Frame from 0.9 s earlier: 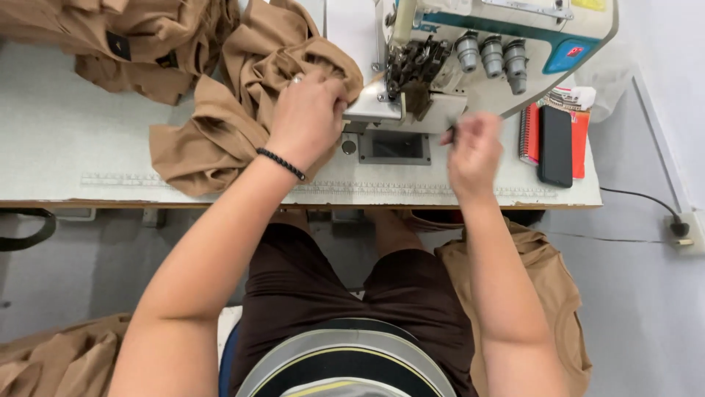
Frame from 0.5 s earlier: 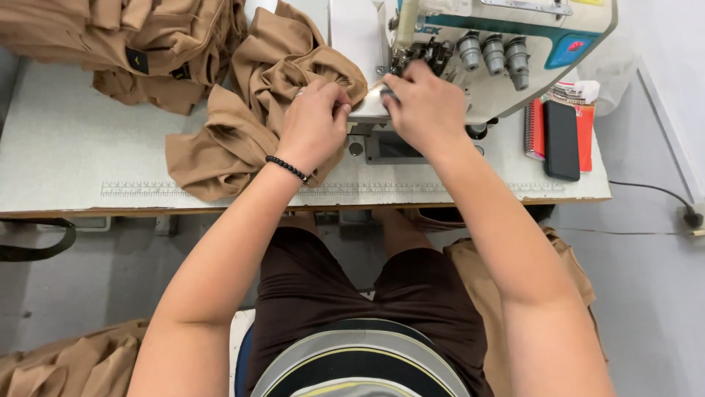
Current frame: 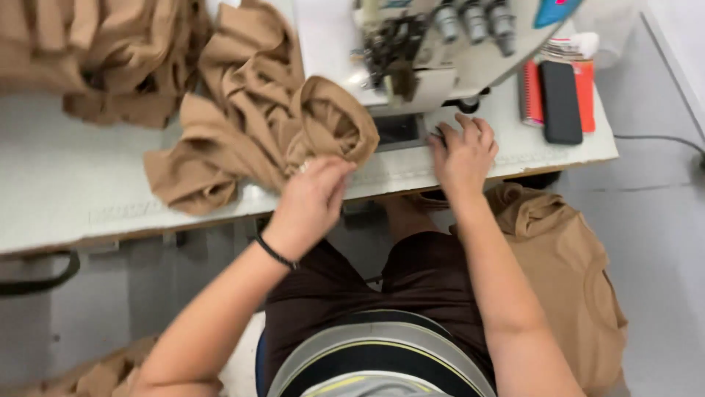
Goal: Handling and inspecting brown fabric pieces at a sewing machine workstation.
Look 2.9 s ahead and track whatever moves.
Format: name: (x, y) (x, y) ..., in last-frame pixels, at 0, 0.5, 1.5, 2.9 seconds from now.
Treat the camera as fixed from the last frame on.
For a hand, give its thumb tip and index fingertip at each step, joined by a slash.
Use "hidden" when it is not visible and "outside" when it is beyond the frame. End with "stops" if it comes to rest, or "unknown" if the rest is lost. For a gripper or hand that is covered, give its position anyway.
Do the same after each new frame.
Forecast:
brown fabric garment: (259, 116) (263, 124) (274, 129) (276, 169)
black thread snips: (437, 136) (468, 142) stops
left hand: (347, 182)/(356, 172) (380, 176)/(389, 141) (344, 146)/(352, 162) (441, 219)/(435, 193)
right hand: (429, 140)/(441, 127) (388, 166)/(387, 170) (403, 155)/(391, 155) (425, 182)/(408, 151)

